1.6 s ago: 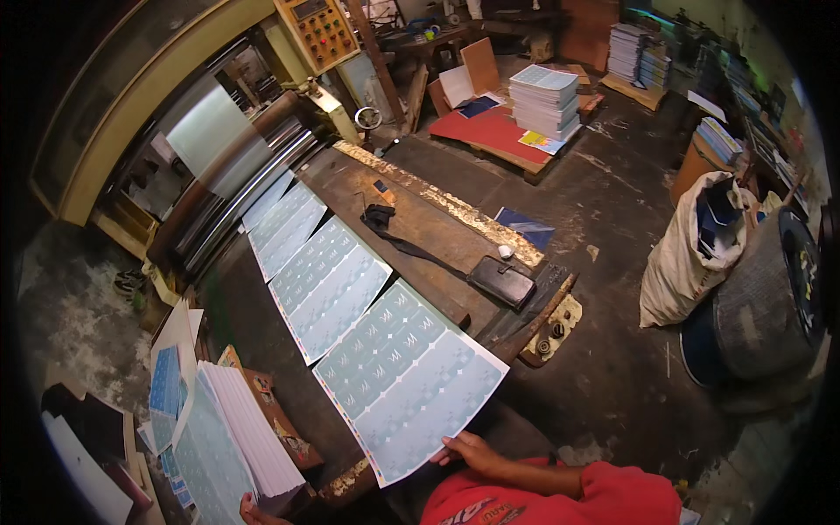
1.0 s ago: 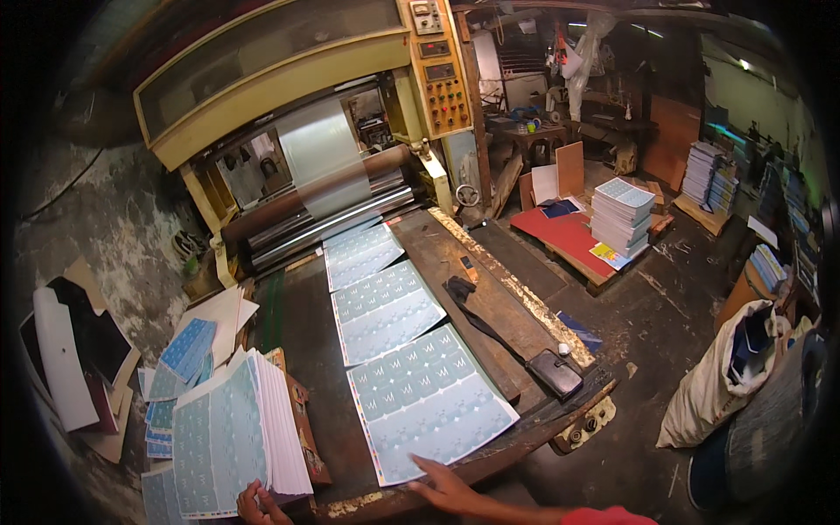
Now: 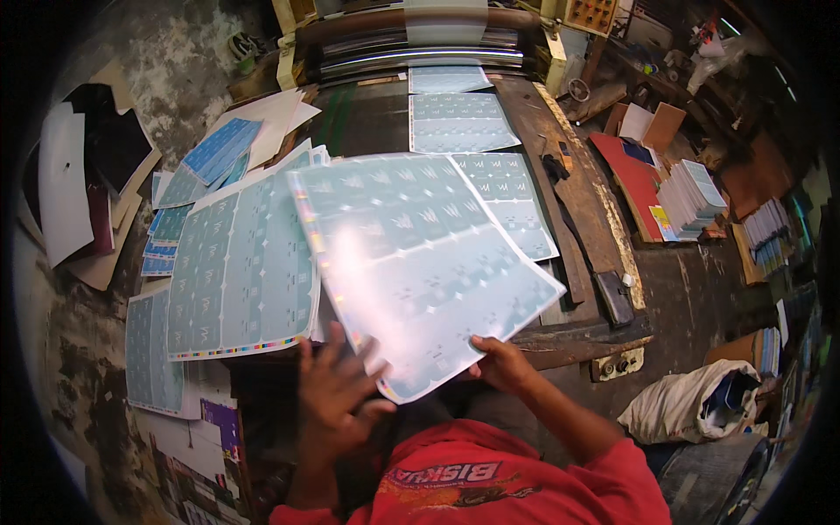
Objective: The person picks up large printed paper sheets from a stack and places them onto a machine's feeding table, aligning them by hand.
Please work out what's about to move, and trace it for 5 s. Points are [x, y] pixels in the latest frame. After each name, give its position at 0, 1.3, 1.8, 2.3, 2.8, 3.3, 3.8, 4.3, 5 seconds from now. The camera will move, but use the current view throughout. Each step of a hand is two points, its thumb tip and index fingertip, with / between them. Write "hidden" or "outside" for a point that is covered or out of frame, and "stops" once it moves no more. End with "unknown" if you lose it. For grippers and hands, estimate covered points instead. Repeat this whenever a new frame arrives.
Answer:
light blue printed sheet: [420, 269] [535, 236] [503, 228] stops
light blue printed sheet: [240, 269] [224, 304] [260, 257] [467, 224] [499, 320] [509, 283] [501, 248] [468, 131] [468, 131]
light blue printed sheet: hidden hidden hidden [251, 261] [251, 261] [251, 261] [251, 261] [251, 261] [237, 273]
left hand: [391, 396]/[380, 365] [332, 319]/[317, 302] [249, 319]/[252, 302] [412, 360]/[414, 347] [416, 391]/[418, 391] [433, 333]/[436, 325] [427, 296]/[425, 277] [347, 353]/[304, 302] [226, 336]/[246, 318]
right hand: [476, 336]/[461, 339] [541, 321]/[532, 316] [589, 301]/[593, 293] [619, 292]/[631, 302] [606, 318]/[619, 313] [599, 323]/[619, 308] [597, 327]/[616, 309] [605, 318]/[623, 306] [643, 274]/[643, 271]

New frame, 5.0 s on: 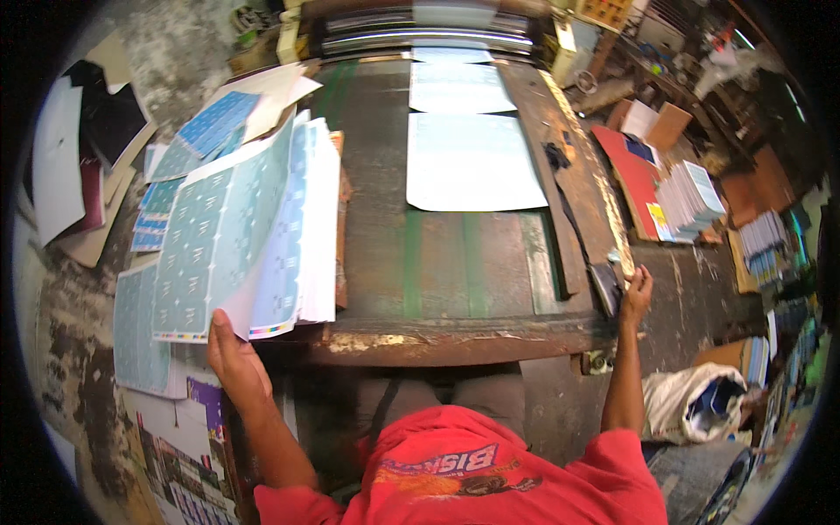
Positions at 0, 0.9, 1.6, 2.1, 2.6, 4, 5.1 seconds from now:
light blue printed sheet: [223, 249] [483, 235] [488, 143] stops
light blue printed sheet: [280, 269] [230, 242] [426, 252] [513, 331] [486, 220] [478, 182] [455, 48]
light blue printed sheet: hidden hidden [224, 243] [388, 231] [472, 321] [492, 327] [570, 250]
left hand: [210, 316]/[231, 297] [285, 330]/[282, 315] [383, 396]/[371, 361] [370, 377]/[372, 367] [414, 391]/[419, 386] [432, 186]/[422, 191] [280, 301]/[276, 279]
right hand: [639, 269]/[638, 266] [487, 285]/[466, 297] [470, 326]/[456, 322] [489, 374]/[471, 379] [486, 368]/[476, 357] [496, 396]/[473, 399] outside

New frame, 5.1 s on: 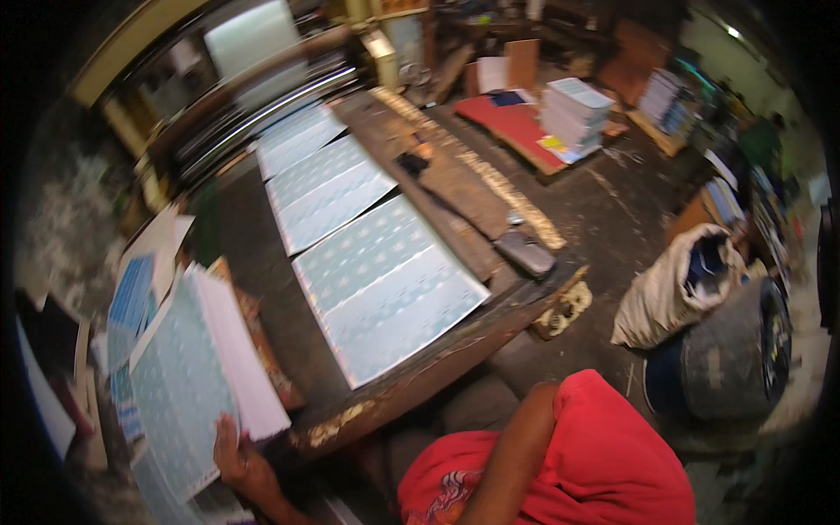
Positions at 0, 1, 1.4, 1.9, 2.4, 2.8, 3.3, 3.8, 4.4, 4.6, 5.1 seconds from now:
light blue printed sheet: [383, 286] [346, 238] [216, 182] stops
light blue printed sheet: [181, 387] [163, 409] [272, 333] [378, 314] [354, 275] [221, 240] stops
light blue printed sheet: hidden [207, 381] [207, 381] [173, 407] [170, 405] [225, 377] [385, 353] [371, 330] [268, 278] stops
light blue printed sheet: hidden hidden hidden hidden [215, 390] [215, 390] [176, 407] [176, 409] [215, 380] [283, 371] [397, 370]
light blue printed sheet: hidden hidden hidden hidden hidden hidden hidden hidden [150, 439] [150, 439] [174, 405]
left hand: [241, 435]/[227, 420] [205, 454]/[213, 440] [333, 458]/[315, 433] [263, 449]/[238, 433] [193, 474]/[195, 454] [327, 478]/[318, 455] [262, 449]/[240, 433] [230, 450]/[237, 440] [296, 473]/[297, 461] [362, 481]/[348, 466] [250, 447]/[249, 438]
right hand: outside [364, 255]/[378, 235] [365, 366]/[361, 372] [426, 357]/[415, 373] [403, 313]/[387, 329] [391, 360]/[361, 356] [446, 394]/[439, 403] [449, 360]/[432, 382] [429, 353]/[404, 351] [415, 370]/[403, 361] [466, 416]/[460, 425]

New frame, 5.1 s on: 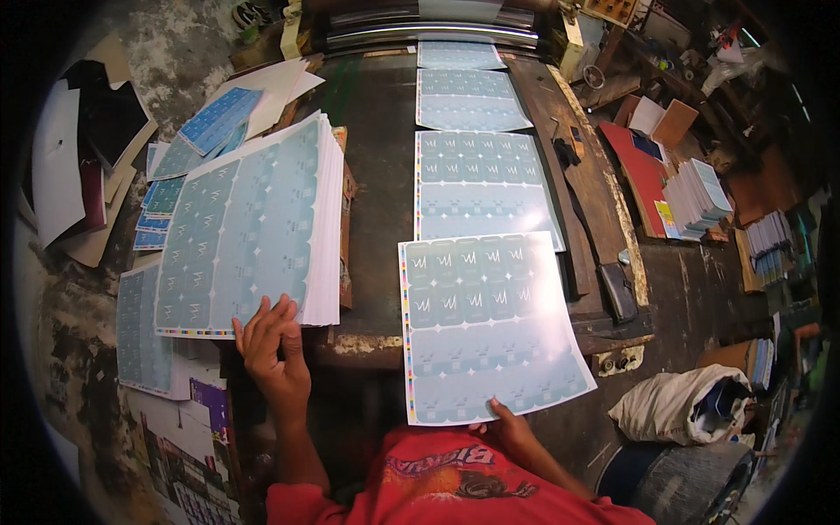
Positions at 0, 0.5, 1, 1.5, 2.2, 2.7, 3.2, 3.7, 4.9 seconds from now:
light blue printed sheet: [488, 328] [497, 308] [493, 270] [507, 162] [507, 162] [507, 162] [507, 162] [469, 96] [443, 26]
light blue printed sheet: [239, 236] [244, 233] [238, 236] [408, 269] [503, 326] [509, 293] [494, 230] [458, 90] [458, 90]
light blue printed sheet: hidden hidden hidden [223, 245] [243, 232] [242, 228] [244, 212] [238, 190] [213, 201]
left hand: [295, 323]/[297, 312] [287, 317]/[287, 308] [285, 321]/[291, 306] [419, 417]/[422, 397] [299, 315]/[288, 298] [285, 310]/[279, 318] [286, 333]/[282, 321] [277, 317]/[283, 321] [212, 329]/[233, 311]
right hand: [492, 400]/[478, 405] [505, 379]/[483, 383] [515, 349]/[495, 348] [530, 348]/[505, 328] [501, 400]/[487, 411] [511, 373]/[489, 376] [501, 362]/[504, 355] [426, 146]/[436, 124] [475, 219]/[465, 222]

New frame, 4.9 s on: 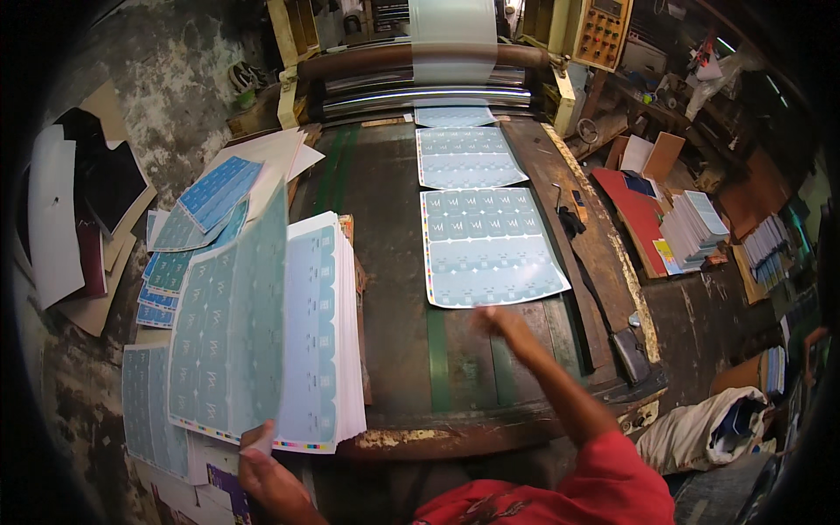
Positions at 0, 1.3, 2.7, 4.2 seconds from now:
light blue printed sheet: [230, 335] [506, 311] [488, 176] [488, 176]
light blue printed sheet: [308, 335] [218, 350] [507, 351] [507, 280]
light blue printed sheet: hidden [300, 351] [244, 361] [520, 413]
left hand: [247, 453]/[262, 430] [237, 428]/[253, 418] [321, 439]/[313, 421] [333, 443]/[315, 419]
right hand: [490, 310]/[478, 310] [518, 354]/[495, 362] [531, 411]/[504, 419] [525, 468]/[506, 471]

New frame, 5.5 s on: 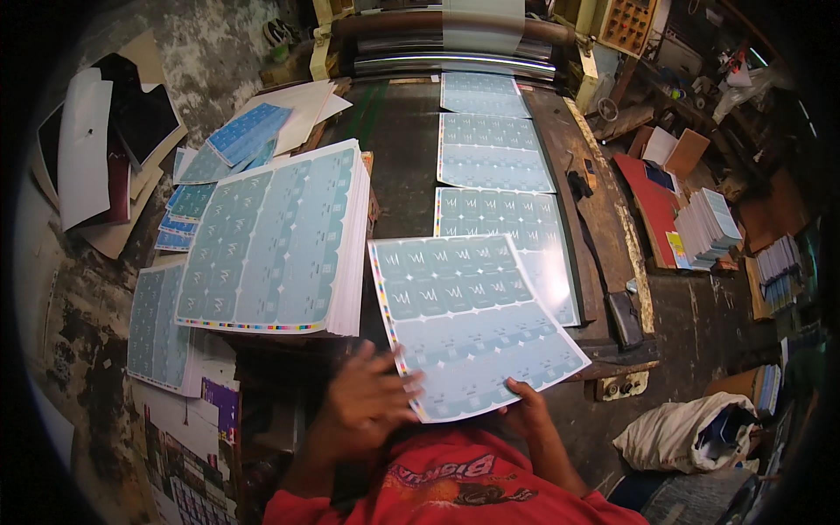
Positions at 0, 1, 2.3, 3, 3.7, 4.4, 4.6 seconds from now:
light blue printed sheet: [466, 325] [507, 329] [497, 212] stops
light blue printed sheet: [262, 243] [273, 241] [494, 330] [507, 346] [502, 292] [526, 227] [526, 227]
light blue printed sheet: hidden hidden [269, 244] [274, 244] [266, 247] [443, 290] [491, 330]
left hand: [411, 407]/[414, 396] [308, 324]/[309, 315] [356, 358]/[340, 333] [317, 332]/[312, 323] [310, 332]/[313, 322] [427, 404]/[434, 393] [423, 394]/[435, 398]
right hand: [511, 380]/[499, 370] [524, 399]/[499, 404] [512, 396]/[500, 396] [513, 423]/[492, 429] [523, 364]/[501, 365] [524, 389]/[497, 368] [510, 444]/[487, 414]

